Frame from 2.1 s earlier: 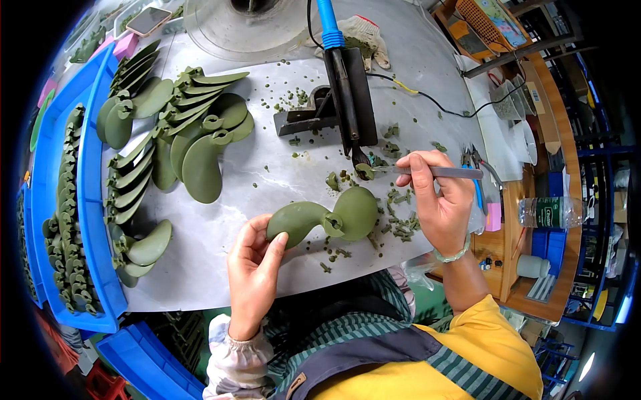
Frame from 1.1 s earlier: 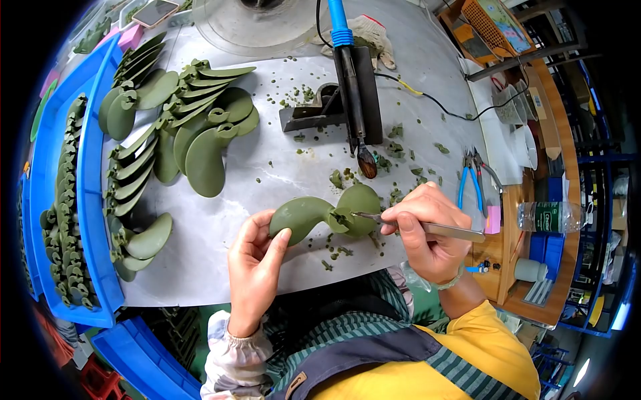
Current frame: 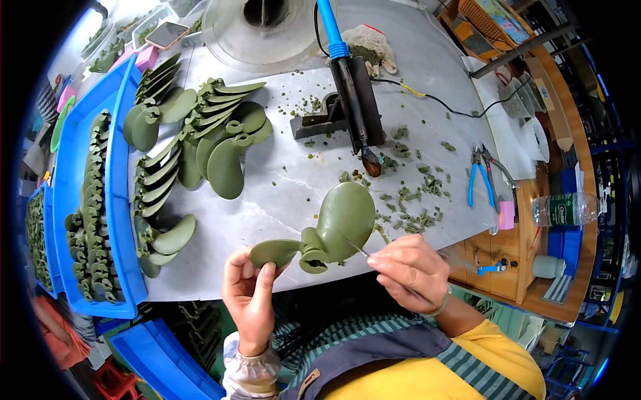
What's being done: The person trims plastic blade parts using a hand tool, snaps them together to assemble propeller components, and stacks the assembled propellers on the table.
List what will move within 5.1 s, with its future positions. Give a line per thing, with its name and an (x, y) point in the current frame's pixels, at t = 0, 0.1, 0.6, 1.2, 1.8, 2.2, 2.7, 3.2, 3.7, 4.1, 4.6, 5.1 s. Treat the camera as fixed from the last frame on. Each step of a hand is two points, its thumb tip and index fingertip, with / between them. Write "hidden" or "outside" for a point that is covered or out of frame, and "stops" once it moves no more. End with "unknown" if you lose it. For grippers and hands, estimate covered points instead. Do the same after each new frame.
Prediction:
metal scalpel: (386, 268) (386, 278) (380, 284) (388, 279) (464, 176) (428, 186) (389, 237) (406, 243) (414, 255) (409, 256) (422, 249) (465, 202)
green two-blade propeller: (314, 250) (312, 252) (311, 255) (250, 212) (230, 190) (232, 198) stops
green two-blade propeller: (242, 141) (242, 141) (242, 141) (242, 141) (242, 141) (242, 141) (242, 141) (242, 141) (242, 141) (242, 141) (240, 141) (274, 213)
small green plastic piece: hidden hidden hidden hidden hidden hidden hidden (345, 251) (345, 251) (339, 252) (346, 243) (394, 184)
left hand: (269, 266)/(257, 248) (267, 268)/(255, 248) (263, 271)/(251, 253) (219, 230)/(208, 211) (242, 184)/(240, 169) (317, 258)/(319, 254) (355, 256)/(356, 244) (336, 256)/(334, 239) (332, 258)/(332, 243) (312, 261)/(320, 239) (214, 168)/(197, 163) (215, 204)/(212, 183)
right hand: (376, 275)/(373, 260) (374, 281)/(371, 266) (372, 289)/(369, 274) (381, 282)/(378, 271) (442, 207)/(443, 192) (421, 188)/(422, 182) (383, 276)/(380, 258) (397, 274)/(392, 250) (398, 251)/(389, 250) (399, 249)/(387, 252) (420, 242)/(401, 244) (462, 190)/(442, 193)

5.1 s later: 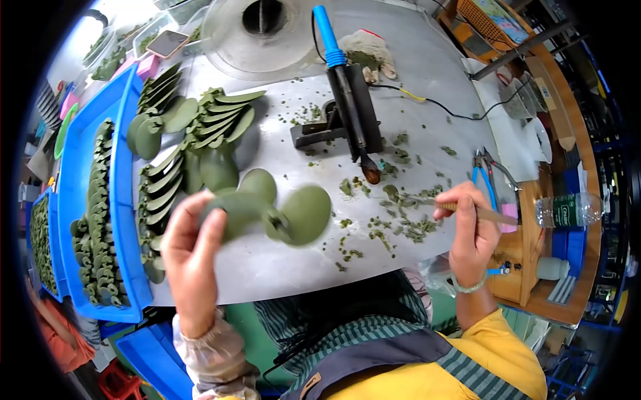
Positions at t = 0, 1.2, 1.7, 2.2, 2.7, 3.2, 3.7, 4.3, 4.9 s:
metal scalpel: (463, 209) (428, 169) (429, 180) (414, 215) (413, 226) (392, 259) (376, 292) (458, 175) (424, 143)
green two-blade propeller: (274, 222) (345, 225) (345, 224) (345, 223) (347, 226) (316, 252) (309, 258) (236, 240) (234, 221)
small green plastic piece: (392, 192) (370, 173) (360, 185) (346, 219) (346, 220) hidden hidden hidden hidden
left hand: (217, 214)/(213, 193) (300, 221)/(298, 211) (299, 220)/(298, 211) (299, 219)/(297, 209) (299, 225)/(296, 214) (264, 258)/(257, 241) (254, 266)/(249, 248) (199, 249)/(196, 238) (209, 267)/(198, 243)
right hand: (459, 197)/(439, 201) (418, 157)/(407, 166) (415, 169)/(405, 180) (393, 206)/(389, 213) (391, 221)/(391, 221) (389, 268)/(382, 251) (367, 298)/(363, 283) (440, 175)/(442, 166) (414, 146)/(417, 139)

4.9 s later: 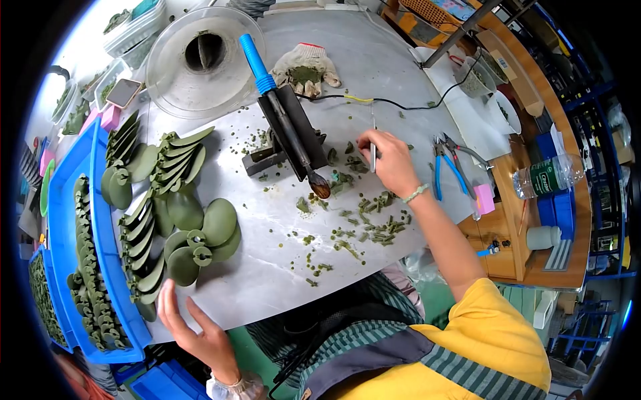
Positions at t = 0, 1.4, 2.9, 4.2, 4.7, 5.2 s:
metal scalpel: (374, 145) (342, 282) (378, 250) (362, 173) (363, 173) (350, 211)
green two-blade propeller: (184, 188) (184, 188) (195, 181) (298, 242) stops
small green plastic piece: hidden (284, 283) (303, 243) (311, 192) (310, 192) (290, 231)
left hand: (188, 301)/(174, 281) (279, 287)/(275, 274) (169, 200)/(159, 184) (265, 250)/(259, 236) stops
right hand: (364, 150)/(366, 143) (335, 284)/(324, 278) (384, 244)/(365, 245) (351, 162)/(349, 177) (351, 163)/(349, 178) (340, 201)/(337, 217)

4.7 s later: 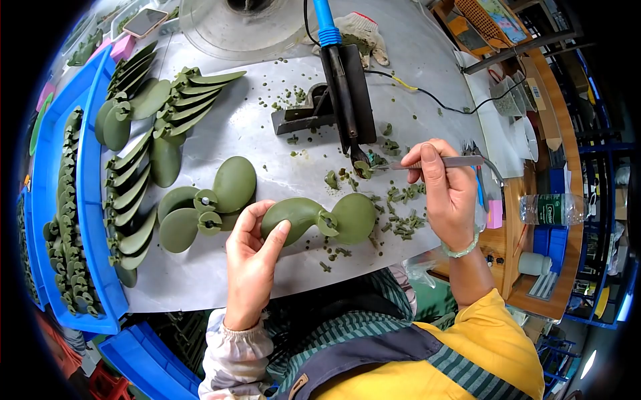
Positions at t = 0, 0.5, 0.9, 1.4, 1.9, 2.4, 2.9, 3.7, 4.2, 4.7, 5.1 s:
metal scalpel: (429, 164) (418, 203) (412, 208) (416, 234) (411, 274) (384, 301) (375, 296) (386, 299) (381, 303) (388, 305) (448, 254)
green two-blade propeller: (205, 200) (205, 200) (205, 200) (205, 200) (205, 200) (205, 200) (205, 200) (205, 200) (182, 169) (208, 136) (208, 136)
green two-blade propeller: (209, 222) (209, 222) (209, 222) (209, 222) (209, 222) (209, 222) (209, 222) (209, 222) (190, 190) (214, 155) (214, 155)
green two-blade propeller: (327, 222) (327, 220) (329, 224) (330, 230) (302, 256) (299, 267) (293, 272) (216, 250) (203, 213) (215, 178) (215, 178)
small green plastic piece: (364, 169) (340, 211) (333, 216) (335, 227) hidden hidden hidden hidden hidden hidden hidden
right hand: (423, 150)/(409, 164) (413, 190)/(397, 206) (399, 198)/(389, 212) (393, 233)/(395, 230) (399, 282)/(393, 263) (370, 309)/(366, 298) (362, 311)/(360, 301) (377, 308)/(373, 299) (377, 310)/(371, 302) (383, 318)/(376, 304) (432, 256)/(433, 237)

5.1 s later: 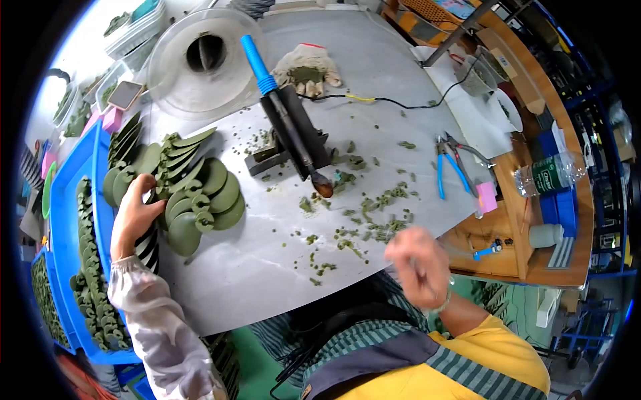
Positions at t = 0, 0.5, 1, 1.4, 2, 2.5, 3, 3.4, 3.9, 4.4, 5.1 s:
metal scalpel: (409, 250) (373, 171) (373, 273) (393, 268) (402, 216) (369, 278) (378, 266) (369, 272) (365, 278) (374, 257) (376, 259)
left hand: (161, 203)/(152, 181) (150, 200)/(143, 172) (341, 291)/(335, 282) (330, 273)/(327, 273) (331, 273)/(335, 263) (347, 295)/(343, 280) (289, 274)/(296, 262) (292, 278)/(291, 263) (255, 276)/(249, 257) (187, 246)/(166, 231) (174, 205)/(152, 176)
right hand: (394, 254)/(387, 237) (363, 174)/(360, 163) (353, 289)/(346, 272) (368, 276)/(365, 259) (387, 218)/(386, 206) (359, 300)/(350, 287) (365, 270)/(353, 259) (349, 274)/(343, 266) (350, 278)/(342, 273) (367, 259)/(356, 252) (372, 257)/(359, 252)

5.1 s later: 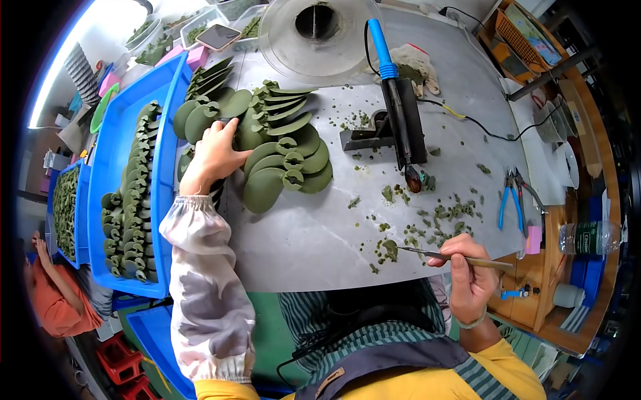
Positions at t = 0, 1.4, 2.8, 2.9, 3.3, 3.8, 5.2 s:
metal scalpel: (457, 258) (460, 258) (492, 208) (487, 198) (467, 182) (465, 180) (456, 222)
green two-blade propeller: (256, 120) (279, 116) (284, 205) stops
green two-blade propeller: (257, 131) (272, 126) (328, 267) (361, 260) (379, 238) (387, 230) (388, 228)
small green plastic piece: (390, 248) (395, 247) (434, 191) (430, 189) (417, 186) (413, 183) (394, 223)
left hand: (252, 154)/(235, 120) (248, 138)/(232, 125) (278, 268)/(269, 249) (310, 260)/(302, 242) (337, 238)/(333, 222) (345, 231)/(341, 216) (346, 230)/(342, 215)
right hand: (453, 255)/(444, 248) (458, 255)/(448, 247) (489, 205)/(480, 197) (483, 194)/(472, 189) (456, 178)/(451, 177) (452, 176)/(447, 175) (436, 218)/(433, 214)

